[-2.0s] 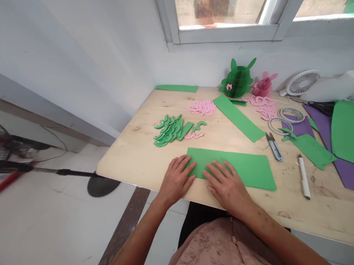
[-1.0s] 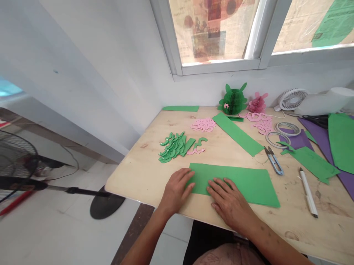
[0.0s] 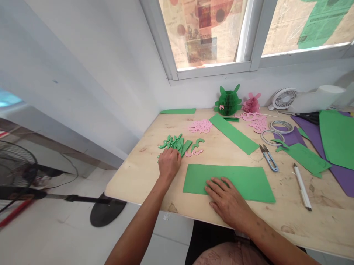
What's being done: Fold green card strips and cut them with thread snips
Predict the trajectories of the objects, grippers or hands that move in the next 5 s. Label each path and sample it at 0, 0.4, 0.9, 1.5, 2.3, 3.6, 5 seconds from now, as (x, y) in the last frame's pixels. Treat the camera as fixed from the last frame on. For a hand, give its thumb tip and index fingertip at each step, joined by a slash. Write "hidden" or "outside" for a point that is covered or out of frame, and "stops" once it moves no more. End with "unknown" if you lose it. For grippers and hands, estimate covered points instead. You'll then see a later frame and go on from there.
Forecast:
small folded green card piece: (187, 146) (187, 146) (189, 147) (191, 169) (192, 176) (194, 175) (196, 174)
left hand: (177, 155)/(178, 157) (184, 154)/(182, 154) (179, 153)/(180, 156) (183, 175)/(182, 181) (186, 185)/(185, 192) (190, 184)/(196, 176) (194, 185)/(199, 179)

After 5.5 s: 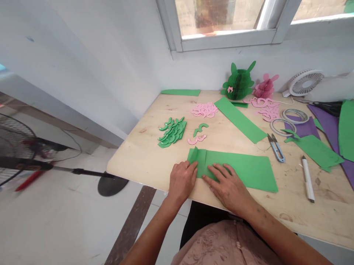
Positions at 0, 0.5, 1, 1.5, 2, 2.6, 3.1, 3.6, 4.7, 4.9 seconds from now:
left hand: (195, 169)/(198, 164) (195, 169)/(195, 157) (196, 170)/(198, 157) (196, 170)/(200, 158) (196, 171)/(199, 158) (197, 172)/(200, 158) (191, 168)/(199, 159) (186, 164)/(196, 159) (190, 168)/(199, 161) (191, 168)/(201, 159)

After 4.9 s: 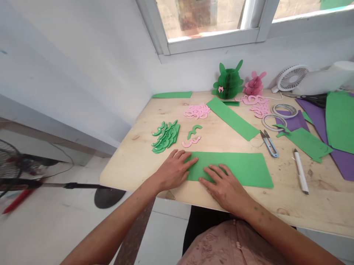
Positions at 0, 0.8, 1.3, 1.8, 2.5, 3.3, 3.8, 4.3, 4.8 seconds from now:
right hand: (208, 188)/(200, 180) (208, 188)/(200, 180) (208, 188)/(200, 180) (213, 192)/(207, 182) (220, 190)/(212, 179) (270, 165)/(266, 153) (266, 167)/(269, 151) (265, 170)/(263, 154) (264, 171)/(262, 156)

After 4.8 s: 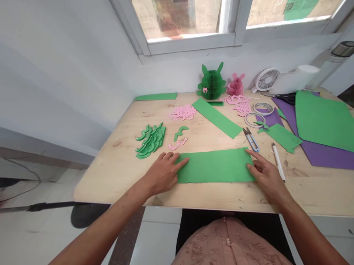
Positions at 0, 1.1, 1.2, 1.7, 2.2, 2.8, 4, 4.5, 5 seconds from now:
left hand: (173, 174)/(188, 161) (174, 175)/(188, 160) (175, 174)/(188, 161) (175, 174)/(188, 161) (174, 174)/(186, 162) (179, 174)/(186, 164) (187, 181)/(188, 162) (187, 180)/(188, 162) unknown
right hand: (248, 165)/(245, 151) (247, 165)/(245, 152) (247, 166)/(245, 152) (247, 166)/(246, 152) (247, 166)/(245, 152) (248, 163)/(247, 152) (252, 173)/(250, 163) (251, 174)/(249, 163) (243, 170)/(241, 159)

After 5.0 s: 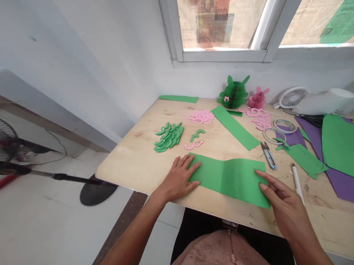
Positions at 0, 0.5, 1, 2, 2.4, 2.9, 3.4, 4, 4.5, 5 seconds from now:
small folded green card piece: (196, 169) (196, 169) (199, 169) (199, 150) (202, 154) (189, 168) stops
narrow green card strip: (235, 128) (235, 128) (235, 128) (235, 128) (235, 128) (235, 128) (235, 128) (235, 128) (229, 122) (226, 121)
right hand: (260, 184)/(257, 172) (251, 180)/(248, 169) (251, 181)/(248, 170) (261, 189)/(259, 177) (261, 190)/(256, 179) (259, 191)/(256, 180) (260, 192)/(257, 181) (271, 188)/(269, 174) (236, 136)/(238, 129) (235, 135)/(237, 134)

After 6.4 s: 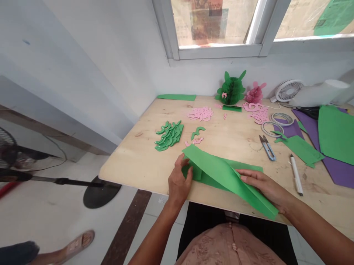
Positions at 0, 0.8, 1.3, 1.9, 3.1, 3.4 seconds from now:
small folded green card piece: (195, 172) (197, 178) (197, 178) (197, 178) (188, 164) (170, 159)
narrow green card strip: (230, 179) (230, 178) (229, 176) (229, 174) (227, 171) (227, 171)
left hand: (189, 169)/(183, 154) (187, 171)/(193, 163) (187, 172)/(194, 164) (190, 172)/(194, 161) (186, 169)/(185, 157) (165, 166)/(157, 156)
right hand: (239, 178)/(232, 173) (255, 180)/(245, 174) (256, 174)/(255, 179) (228, 187)/(224, 172) stops

